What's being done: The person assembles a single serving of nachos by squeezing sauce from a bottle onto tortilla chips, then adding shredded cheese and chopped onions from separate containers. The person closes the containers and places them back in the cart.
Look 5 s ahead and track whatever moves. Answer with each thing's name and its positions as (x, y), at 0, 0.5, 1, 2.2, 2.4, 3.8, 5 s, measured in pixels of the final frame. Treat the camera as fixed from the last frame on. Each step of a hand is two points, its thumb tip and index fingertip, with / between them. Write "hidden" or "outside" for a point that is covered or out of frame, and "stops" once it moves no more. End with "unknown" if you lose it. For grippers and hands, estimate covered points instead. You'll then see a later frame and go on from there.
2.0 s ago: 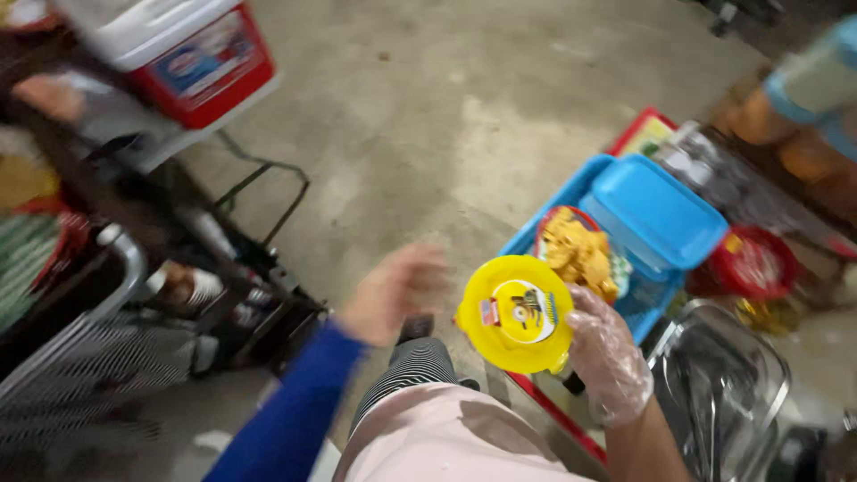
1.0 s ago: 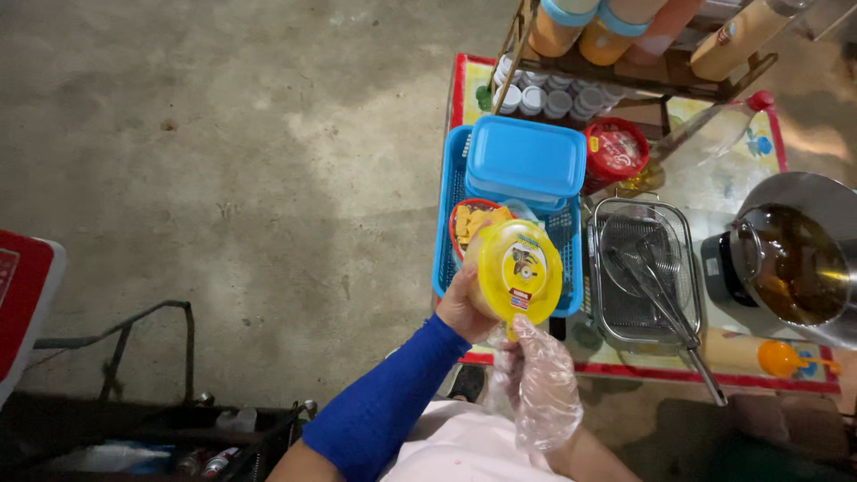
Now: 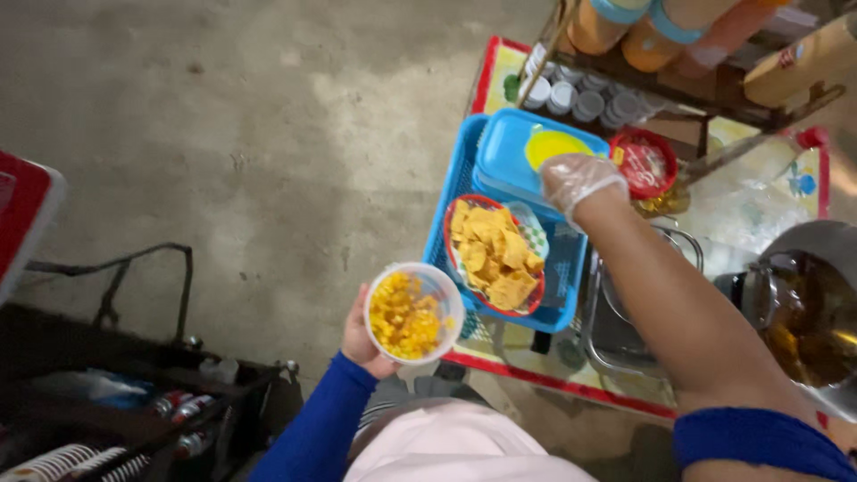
clear round plastic container of diced cheese: (412, 313) (444, 318) (426, 335) (277, 386) (294, 393) (410, 330) (523, 358)
left hand: (364, 283)/(416, 273) (393, 279)/(455, 266) (362, 320)/(414, 301) (228, 372)/(291, 341) (249, 373)/(306, 351) (342, 326)/(389, 306) (484, 309)/(544, 320)
right hand: (550, 181)/(559, 182) (717, 282)/(720, 280) (529, 325)/(523, 310) (360, 268)/(365, 280) (380, 279)/(385, 291) (503, 243)/(503, 241) (659, 416)/(674, 417)

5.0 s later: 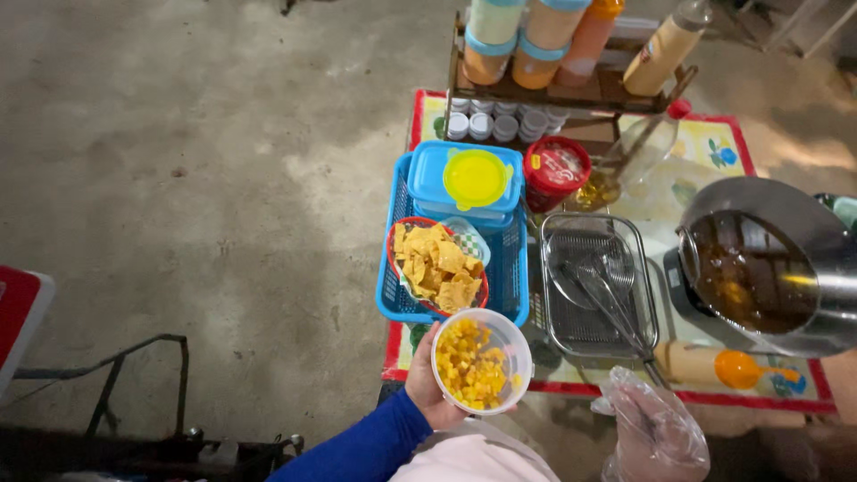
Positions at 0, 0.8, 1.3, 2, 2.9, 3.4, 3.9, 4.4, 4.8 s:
clear round plastic container of diced cheese: (481, 361) (389, 317) (405, 304) (368, 307) (357, 388) (368, 436) (320, 428) (297, 320) (336, 309)
left hand: (436, 321)/(493, 321) (342, 289)/(392, 278) (360, 280)/(407, 268) (320, 293)/(365, 278) (306, 386)/(344, 358) (314, 446)/(348, 413) (270, 437)/(303, 405) (253, 321)/(281, 295) (297, 296)/(329, 278)
right hand: (615, 390)/(627, 386) (538, 330)/(544, 317) (485, 280)/(477, 269) (501, 260)/(501, 226) (579, 303)/(583, 265) (489, 304)/(479, 268) (390, 337)/(368, 309) (306, 331)/(294, 310) (343, 329)/(341, 294)

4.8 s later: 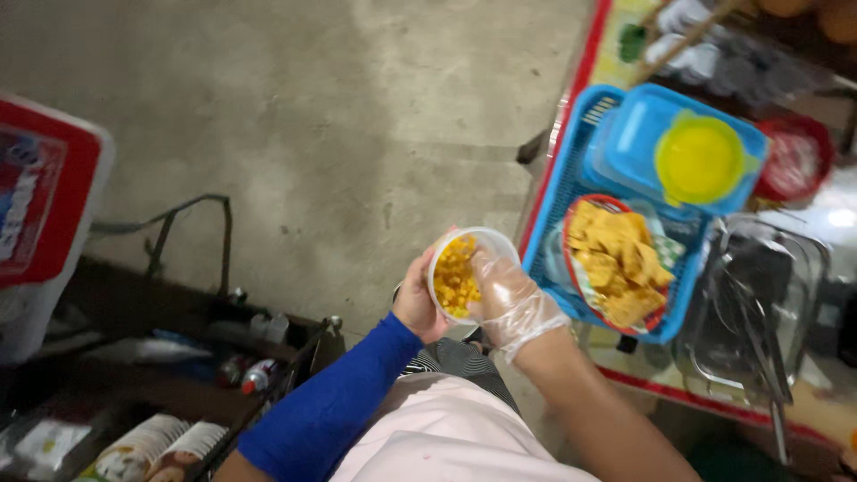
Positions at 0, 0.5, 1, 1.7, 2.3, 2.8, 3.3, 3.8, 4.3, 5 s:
clear round plastic container of diced cheese: (471, 274) (513, 281) (519, 246) (464, 267) (466, 270) (481, 274) (493, 281) (508, 288) (544, 298) (548, 300)
left hand: (430, 250)/(463, 230) (475, 250)/(514, 248) (469, 219)/(516, 214) (412, 247)/(457, 234) (413, 248)/(460, 237) (429, 250)/(474, 242) (444, 255)/(487, 249) (460, 259)/(504, 255) (505, 267)/(550, 267) (509, 268)/(553, 269)
right hand: (476, 299)/(478, 256) (527, 291)/(521, 277) (627, 234)/(625, 217) (616, 217)/(611, 200) (625, 251)/(619, 237) (645, 272)/(632, 254) (654, 302)/(650, 289) (660, 289)/(655, 277) (558, 333)/(559, 279) (576, 310)/(572, 291)

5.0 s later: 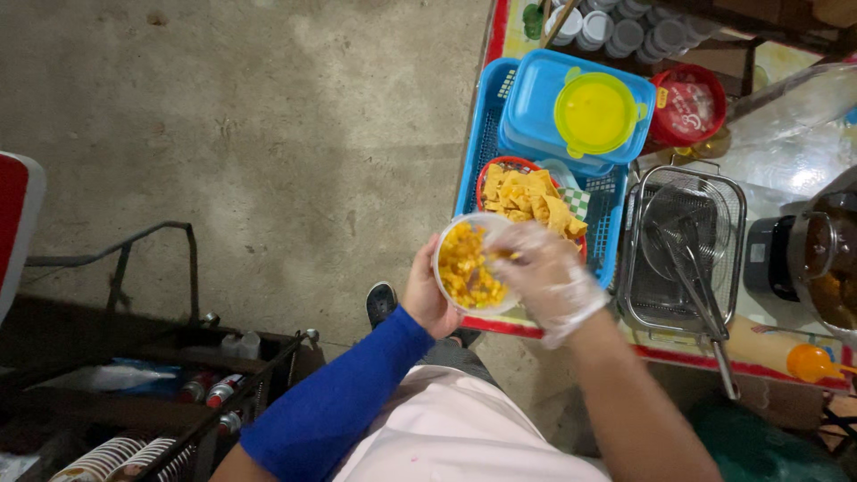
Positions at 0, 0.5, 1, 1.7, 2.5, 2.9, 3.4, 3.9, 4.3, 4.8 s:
clear round plastic container of diced cheese: (478, 264) (483, 245) (429, 238) (412, 247) (397, 251) (393, 251) (415, 248) (447, 263) (459, 261) (451, 236)
left hand: (436, 237)/(479, 233) (436, 221)/(476, 214) (377, 222)/(417, 207) (358, 232)/(402, 215) (343, 237)/(388, 219) (338, 238)/(385, 220) (362, 230)/(406, 218) (407, 239)/(452, 238) (420, 231)/(464, 230) (402, 214)/(444, 203)
right hand: (500, 267)/(494, 249) (571, 237)/(569, 220) (578, 239)/(576, 227) (584, 246)/(579, 233) (552, 199)/(551, 192) (543, 190)/(529, 183) (527, 209)/(523, 203) (434, 291)/(426, 253) (478, 263)/(471, 250) (556, 233)/(558, 215)

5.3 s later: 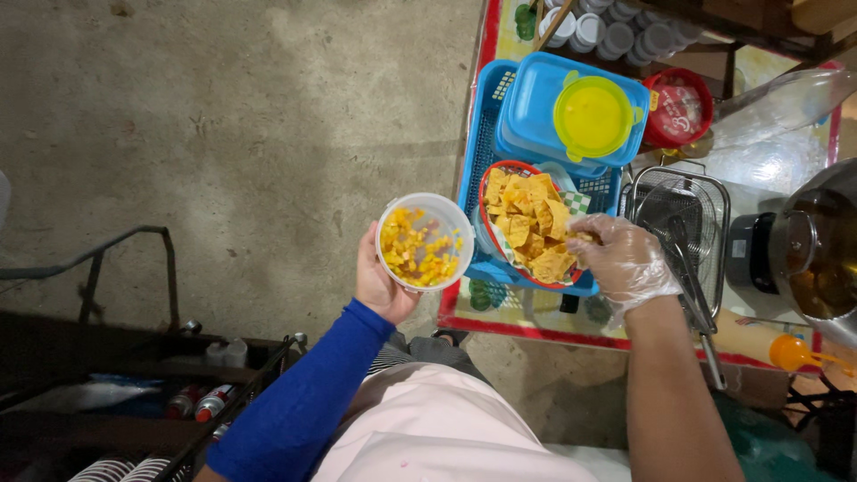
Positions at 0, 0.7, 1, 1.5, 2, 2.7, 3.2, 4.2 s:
clear round plastic container of diced cheese: (424, 241) (421, 241) (419, 240) (416, 241) (413, 241) (437, 239) (468, 249) (447, 229)
left hand: (374, 224)/(416, 210) (369, 224)/(413, 209) (366, 224)/(411, 209) (361, 225)/(407, 208) (359, 226)/(403, 208) (385, 219)/(431, 207) (427, 227)/(465, 222) (399, 210)/(441, 199)
right hand: (572, 244)/(574, 225) (576, 216)/(575, 206) (575, 201)/(572, 191) (560, 181)/(553, 168) (534, 195)/(533, 183) (536, 203)/(530, 202) (443, 274)/(437, 229) (544, 206)/(539, 193)

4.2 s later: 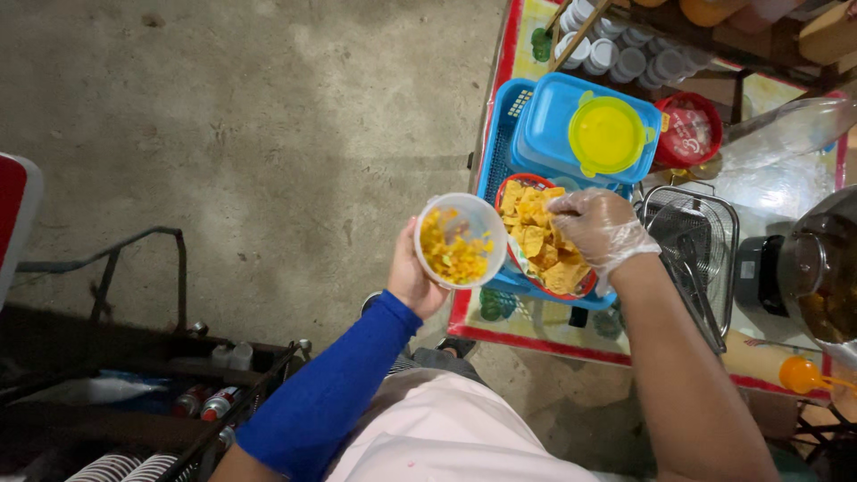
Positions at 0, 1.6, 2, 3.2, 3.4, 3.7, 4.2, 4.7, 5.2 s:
clear round plastic container of diced cheese: (459, 241) (436, 247) (414, 243) (403, 238) (403, 240) (404, 239) (461, 247) (471, 250) (449, 238)
left hand: (413, 220)/(455, 211) (387, 227)/(425, 216) (401, 223)/(414, 197) (354, 217)/(399, 206) (352, 218)/(399, 210) (354, 217)/(398, 207) (416, 217)/(464, 214) (426, 221)/(468, 219) (401, 213)/(442, 207)
right hand: (556, 223)/(551, 210) (583, 260)/(587, 243) (556, 259)/(549, 244) (575, 270)/(571, 254) (572, 267)/(573, 256) (579, 240)/(578, 232) (477, 277)/(471, 250) (514, 257)/(507, 247) (580, 227)/(572, 218)

